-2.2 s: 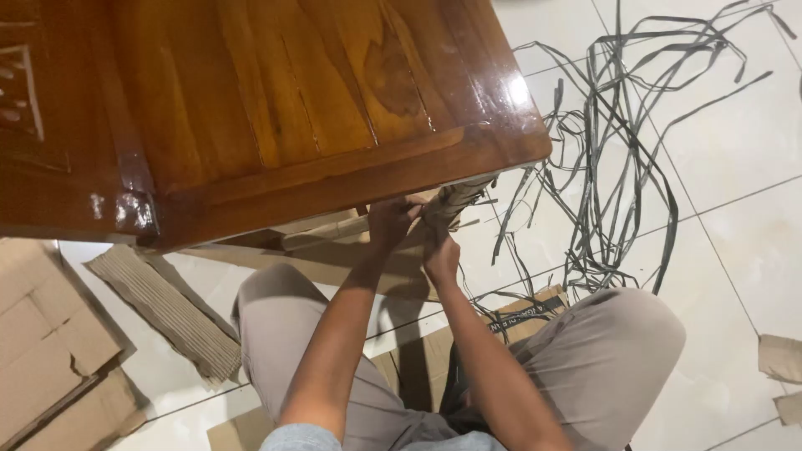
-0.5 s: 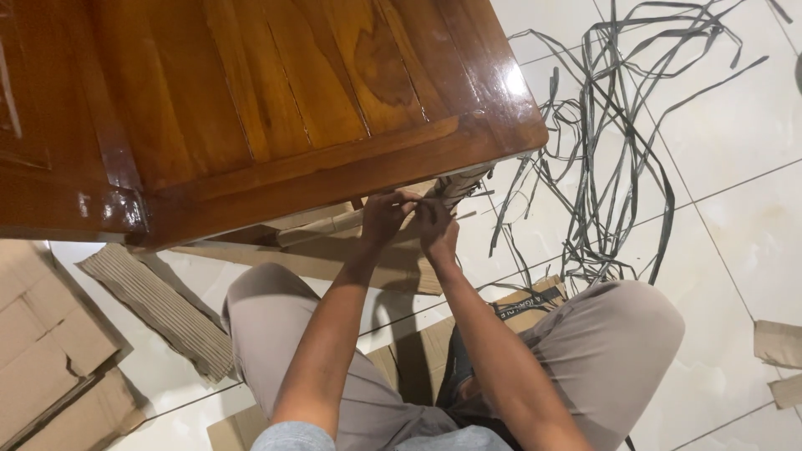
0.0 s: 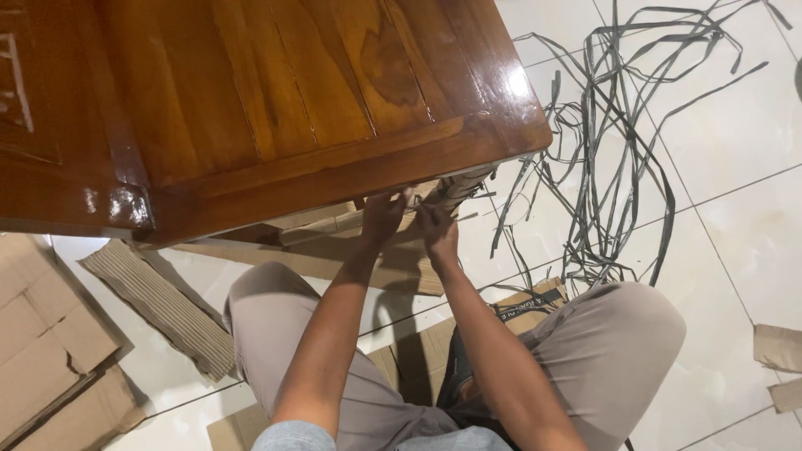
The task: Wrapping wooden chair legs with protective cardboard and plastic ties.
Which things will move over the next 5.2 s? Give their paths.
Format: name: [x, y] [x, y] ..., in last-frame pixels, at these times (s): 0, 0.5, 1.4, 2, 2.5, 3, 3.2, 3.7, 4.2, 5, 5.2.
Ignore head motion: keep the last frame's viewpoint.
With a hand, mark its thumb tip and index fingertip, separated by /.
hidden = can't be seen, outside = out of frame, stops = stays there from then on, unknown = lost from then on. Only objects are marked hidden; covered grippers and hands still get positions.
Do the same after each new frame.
left hand: [408, 194]/[411, 191] [423, 209]/[419, 198] [404, 191]/[399, 194] [405, 192]/[401, 198] [399, 193]/[396, 203] [416, 201]/[407, 195] [411, 202]/[405, 195] [416, 203]/[413, 198] [421, 203]/[412, 192] [413, 203]/[413, 198] [411, 203]/[414, 200]

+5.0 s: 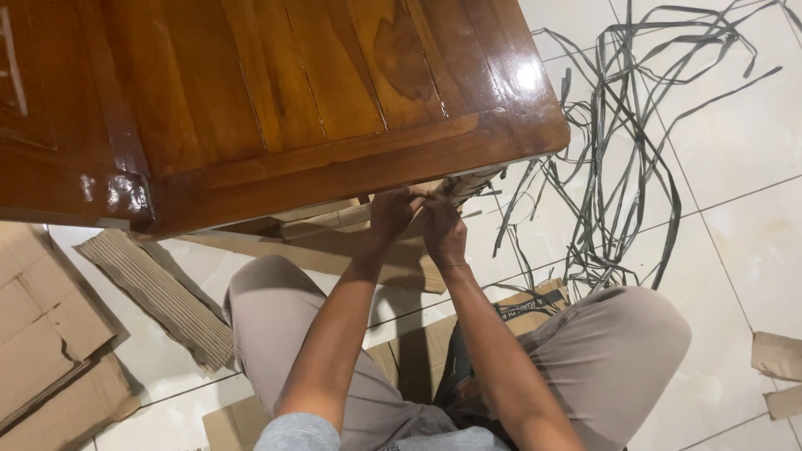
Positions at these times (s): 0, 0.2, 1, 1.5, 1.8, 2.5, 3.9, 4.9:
left hand: [425, 201]/[425, 196] [422, 201]/[426, 198] [424, 202]/[426, 197] [424, 200]/[429, 198] [420, 199]/[425, 194] [424, 202]/[426, 199] [417, 204]/[425, 195] [458, 279]/[459, 273]
right hand: [426, 206]/[423, 204] [429, 205]/[429, 202] [429, 198]/[428, 199] [427, 204]/[428, 203] [426, 206]/[426, 202] [428, 206]/[428, 203] [438, 254]/[438, 255] [511, 284]/[520, 270]

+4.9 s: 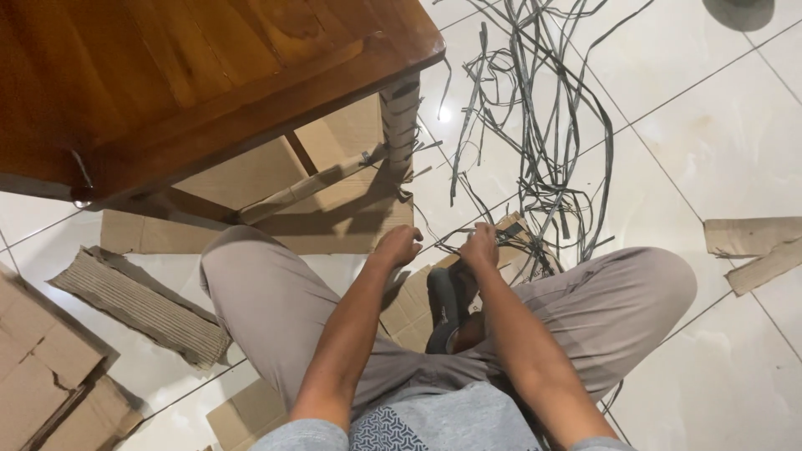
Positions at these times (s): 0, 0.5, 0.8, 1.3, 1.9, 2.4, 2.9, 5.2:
short dark plastic tie: [454, 234] [437, 230] [433, 205] [431, 207] [417, 217] [425, 204] [422, 234] [365, 287]
left hand: [419, 246]/[420, 241] [422, 241]/[423, 229] [425, 224]/[424, 219] [421, 206]/[422, 207] [417, 204]/[415, 206] [419, 209]/[422, 213] [423, 238]/[425, 246] unknown
right hand: [469, 240]/[475, 226] [457, 237]/[458, 205] [449, 209]/[447, 186] [451, 203]/[450, 196] [419, 230]/[414, 231] [434, 219]/[429, 214] [434, 207]/[436, 215] [374, 244]/[374, 250]

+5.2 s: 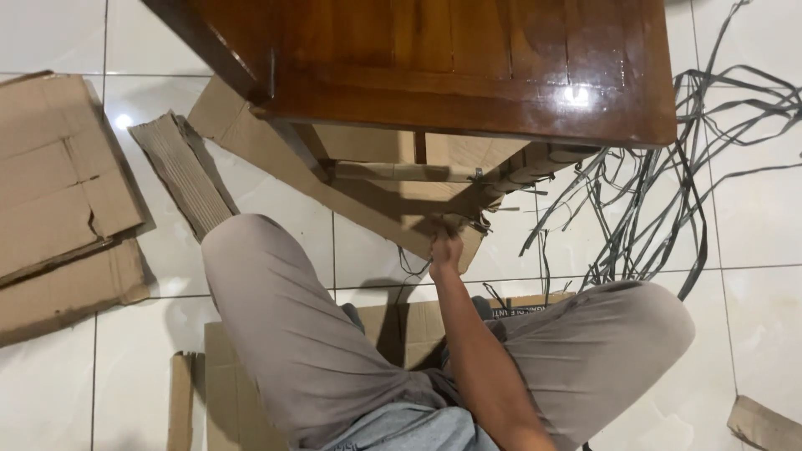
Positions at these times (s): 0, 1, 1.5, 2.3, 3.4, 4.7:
short dark plastic tie: [414, 259] [418, 230] [429, 214] [430, 193] [436, 162] [437, 175]
right hand: [441, 225]/[439, 230] [430, 190]/[439, 199] [429, 193]/[433, 199] [430, 207]/[422, 214] [478, 143]/[459, 147] [437, 192]/[429, 192]

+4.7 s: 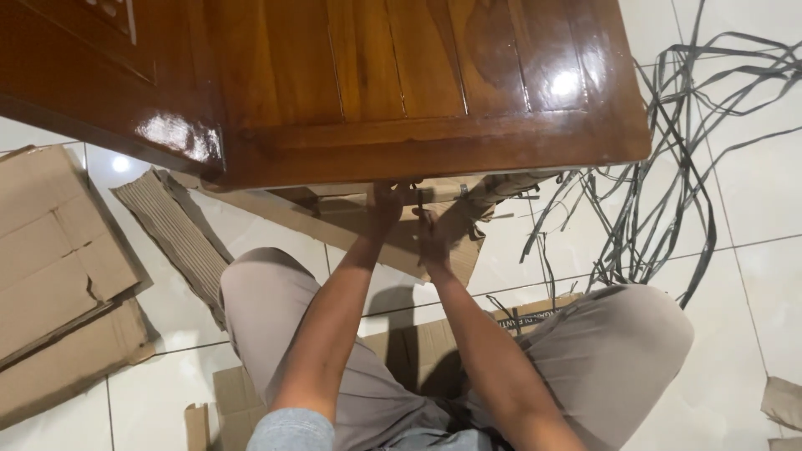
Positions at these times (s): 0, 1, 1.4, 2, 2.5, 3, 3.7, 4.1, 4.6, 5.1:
left hand: [411, 176]/[413, 180] [432, 203]/[433, 194] [430, 206]/[430, 203] [424, 199]/[422, 194] [422, 196]/[421, 186] [393, 175]/[391, 180] [428, 193]/[423, 194] [412, 180]/[406, 188] [400, 169]/[394, 177] [408, 174]/[408, 177]
right hand: [423, 216]/[415, 217] [429, 219]/[437, 221] [443, 197]/[446, 203] [428, 194]/[441, 196] [421, 207]/[418, 201] [427, 200]/[427, 201] [431, 197]/[429, 200] [430, 202]/[429, 205] [431, 213]/[430, 219] [435, 208]/[432, 212]

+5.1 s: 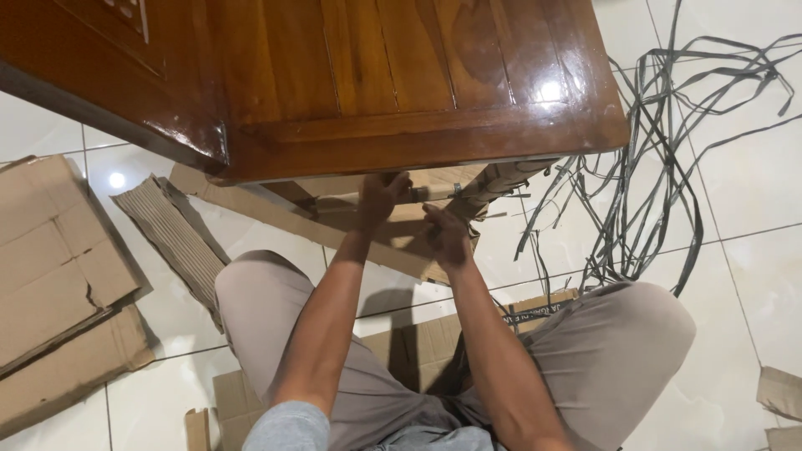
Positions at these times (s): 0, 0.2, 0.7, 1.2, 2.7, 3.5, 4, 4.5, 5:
left hand: [406, 176]/[407, 179] [418, 188]/[415, 188] [417, 194]/[420, 184] [415, 199]/[414, 196] [411, 198]/[408, 190] [410, 200]/[413, 198] [408, 195]/[408, 195] [408, 188]/[408, 185] [414, 198]/[409, 176]
right hand: [433, 209]/[431, 213] [422, 205]/[420, 192] [419, 198]/[417, 197] [419, 196]/[423, 200] [416, 206]/[413, 200] [416, 200]/[416, 196] [419, 217]/[421, 216] [417, 224]/[419, 226] [425, 250]/[426, 249]

